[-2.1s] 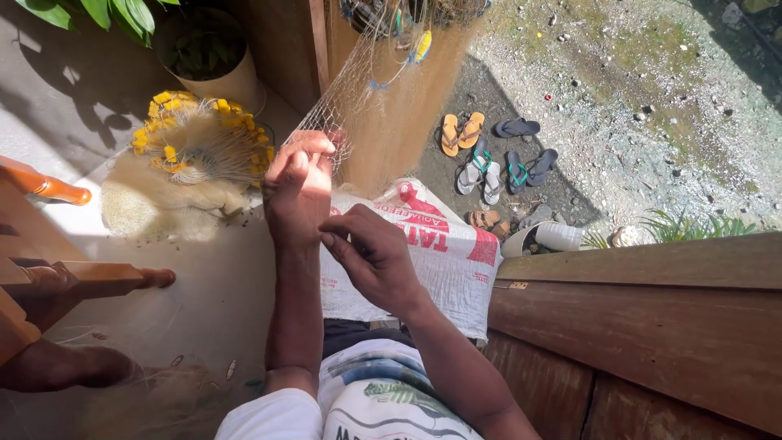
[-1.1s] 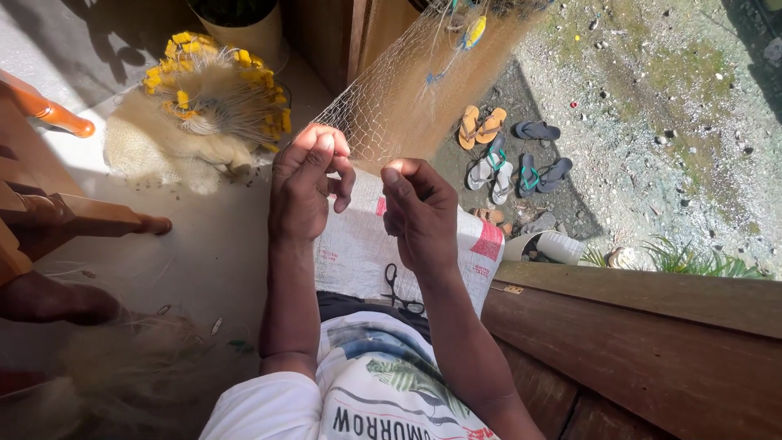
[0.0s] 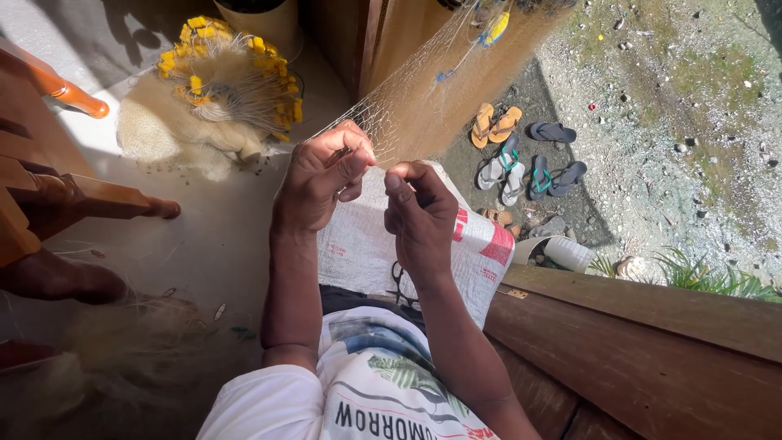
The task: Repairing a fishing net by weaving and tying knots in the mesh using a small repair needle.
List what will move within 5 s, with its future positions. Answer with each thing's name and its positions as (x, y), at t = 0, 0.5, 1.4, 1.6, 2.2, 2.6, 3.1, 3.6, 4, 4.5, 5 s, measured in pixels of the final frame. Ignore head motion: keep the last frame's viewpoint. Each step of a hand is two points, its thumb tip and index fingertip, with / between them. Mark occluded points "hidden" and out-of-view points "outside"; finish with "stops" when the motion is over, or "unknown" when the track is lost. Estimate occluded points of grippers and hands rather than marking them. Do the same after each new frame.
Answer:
fine mesh fishing net: (393, 95) (390, 104) (390, 104) (391, 104) (411, 97) (402, 99) (407, 105) (395, 92) (398, 98) (391, 87) (393, 96)
small black-handled scissors: (400, 288) (400, 288) (400, 288) (400, 288) (400, 288) (400, 288) (400, 288) (400, 288) (400, 288) (399, 289) (410, 301)
left hand: (370, 150)/(372, 165) (367, 156)/(368, 171) (372, 171)/(376, 172) (379, 167)/(377, 179) (376, 166)/(374, 170) (371, 171)/(378, 169) (379, 181)/(386, 173) (360, 165)/(368, 157) (364, 181)/(371, 174) (354, 153)/(364, 151) (364, 168)/(365, 158)
right hand: (392, 175)/(391, 175) (399, 183)/(400, 183) (399, 187)/(400, 187) (397, 188)/(398, 188) (398, 187)/(397, 186) (400, 189)/(398, 191) (400, 191)/(398, 191) (418, 288)/(418, 281) (416, 302)/(412, 289) (414, 298)/(404, 267) (420, 308)/(417, 294)

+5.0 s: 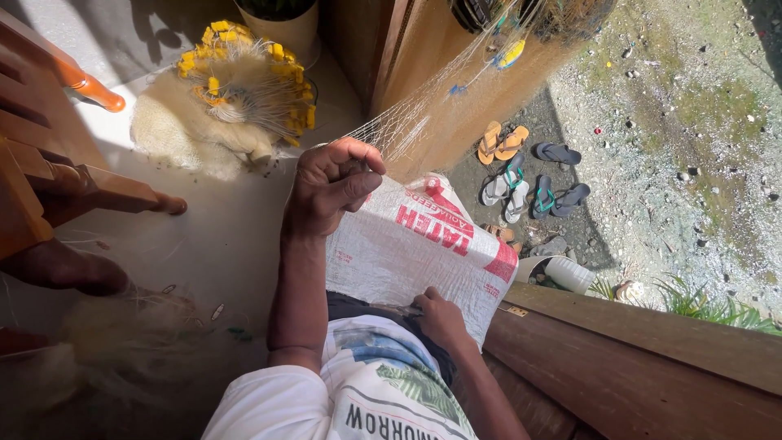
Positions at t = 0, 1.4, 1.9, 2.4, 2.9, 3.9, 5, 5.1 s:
fine mesh fishing net: (413, 108) (423, 117) (432, 124) stops
small black-handled scissors: (412, 310) (422, 258) (461, 244) (439, 243) (431, 229) (430, 222) (424, 215) (425, 214)
left hand: (380, 176)/(381, 165) (382, 184)/(396, 171) (401, 194)/(404, 185) (402, 194)/(407, 186) (409, 193)/(412, 188) stops
right hand: (420, 318)/(417, 304) (414, 256)/(429, 221) (436, 236)/(454, 203) (431, 230)/(444, 199) (438, 228)/(446, 200) (426, 226)/(442, 197) (413, 213)/(440, 190) (416, 213)/(442, 192)

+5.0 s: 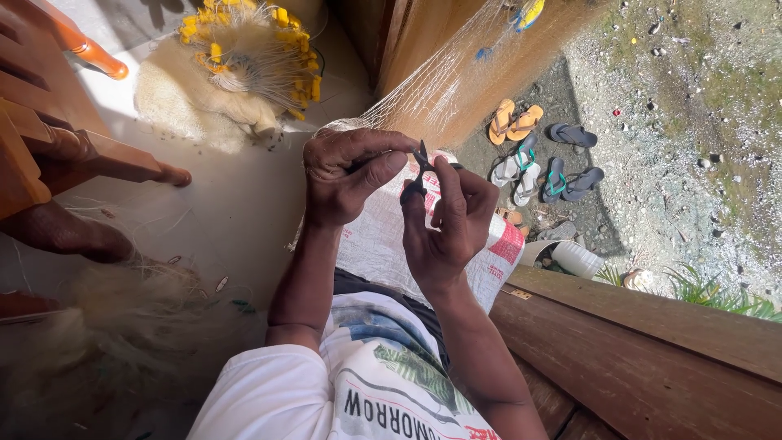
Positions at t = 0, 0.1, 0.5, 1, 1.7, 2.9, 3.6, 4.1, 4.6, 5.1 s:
fine mesh fishing net: (434, 81) (434, 81) (435, 79) (433, 81) (430, 83) (414, 64) (433, 48) (449, 63) (480, 59) (470, 46)
small black-handled scissors: (423, 171) (424, 171) (425, 169) (428, 171) (422, 172) (447, 278) (442, 284) stops
small dark net repair needle: hidden hidden hidden hidden hidden hidden hidden (468, 157) (476, 162) (487, 162)
left hand: (408, 155)/(418, 149) (408, 155)/(418, 149) (408, 153)/(419, 147) (405, 151)/(417, 147) (405, 155)/(416, 146) (366, 121)/(380, 121) (375, 121)/(388, 123) (385, 139)/(390, 140) (431, 116)/(442, 111) (433, 99)/(437, 110)
right hand: (415, 181)/(445, 155) (419, 181)/(447, 157) (425, 176)/(447, 155) (426, 178)/(448, 158) (418, 181)/(444, 160) (444, 285)/(452, 273) (464, 162)/(479, 137) (434, 128)/(428, 132) (455, 131)/(452, 127) (473, 119)/(461, 113)

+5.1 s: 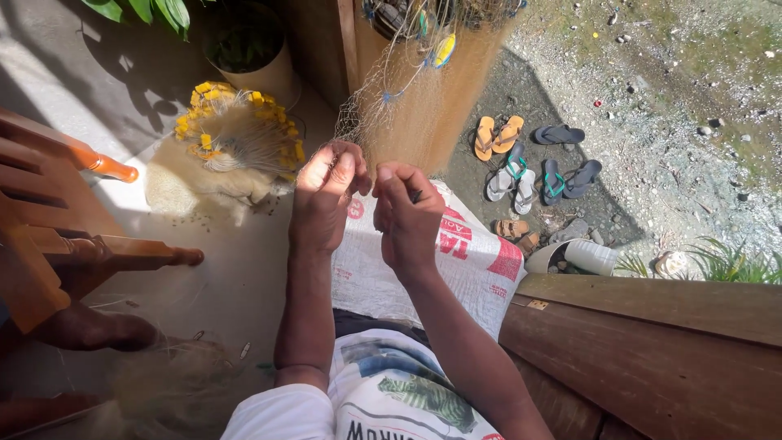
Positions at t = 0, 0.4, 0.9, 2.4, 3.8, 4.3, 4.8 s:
fine mesh fishing net: (370, 104) (355, 95) (358, 106) (379, 105) (358, 107) (359, 104) (338, 111)
small black-handled scissors: (413, 312) (413, 312) (413, 312) (413, 312) (413, 312) (413, 312) (429, 316)
small dark net repair needle: (413, 196) (414, 172) (416, 187) (424, 190) hidden hidden hidden
left hand: (351, 153)/(361, 160) (338, 160)/(344, 169) (354, 170)/(342, 167) (375, 158)/(377, 158) (368, 158)/(369, 163) (364, 166)/(364, 173) (347, 176)/(348, 178)
right hand: (388, 162)/(380, 158) (380, 150)/(380, 158) (385, 160)/(384, 169) (395, 163)/(395, 168) (413, 220)/(412, 211) (431, 279)/(430, 271) (439, 322)/(439, 312)

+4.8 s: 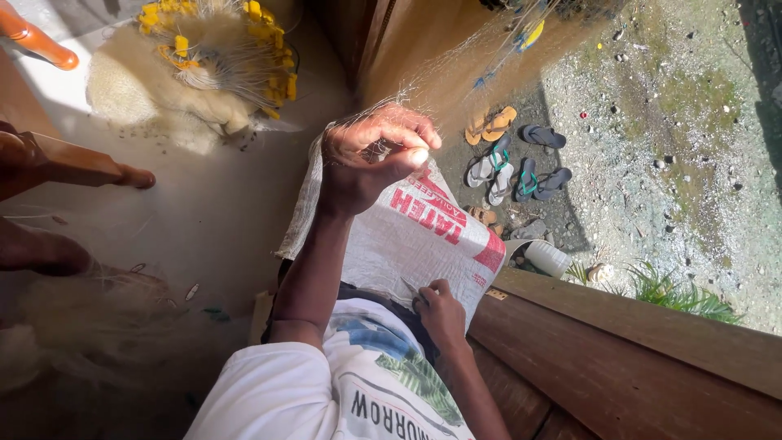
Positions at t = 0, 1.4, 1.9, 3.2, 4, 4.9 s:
fine mesh fishing net: (440, 76) (457, 81) (458, 81) (461, 87) (438, 65) (445, 78)
small black-handled scissors: (418, 297) (475, 202) (481, 188) (477, 177) (449, 247) (425, 296)
left hand: (428, 154)/(425, 156) (447, 160)/(440, 156) (447, 162)/(438, 158) (454, 166)/(442, 161) (421, 135)/(418, 136) (427, 139)/(426, 139)
right hand: (420, 302)/(422, 293) (463, 192)/(480, 165) (466, 186)/(485, 154) (475, 186)/(485, 156) (447, 259)/(456, 238) outside

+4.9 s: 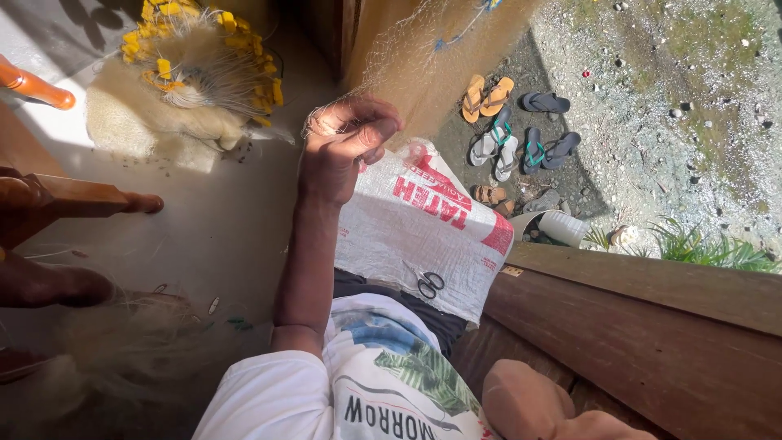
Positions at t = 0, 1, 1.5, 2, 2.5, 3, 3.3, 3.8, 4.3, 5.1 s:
fine mesh fishing net: (401, 59) (403, 59) (398, 47) (471, 19) (368, 55) (401, 48) (404, 49) (400, 49) (395, 53) (392, 56)
small dark net repair needle: hidden (506, 66) (459, 47) (418, 30) (382, 15) (440, 124) (432, 119) (417, 133) (430, 135) (452, 138)
left hand: (394, 125)/(393, 125) (415, 132)/(412, 130) (413, 124)/(409, 122) (408, 139)/(358, 144) (399, 115)/(399, 117) (405, 113)/(403, 109) (413, 116)/(405, 113) (413, 119)/(405, 116) (394, 120)/(393, 130) (392, 122)/(396, 125)
right hand: (517, 428)/outside (488, 71)/(461, 22) (442, 33)/outside outside (388, 26)/outside (425, 126)/(425, 108) (423, 120)/(423, 111) (415, 133)/(403, 127) (414, 145)/(405, 129) (425, 128)/(425, 139)

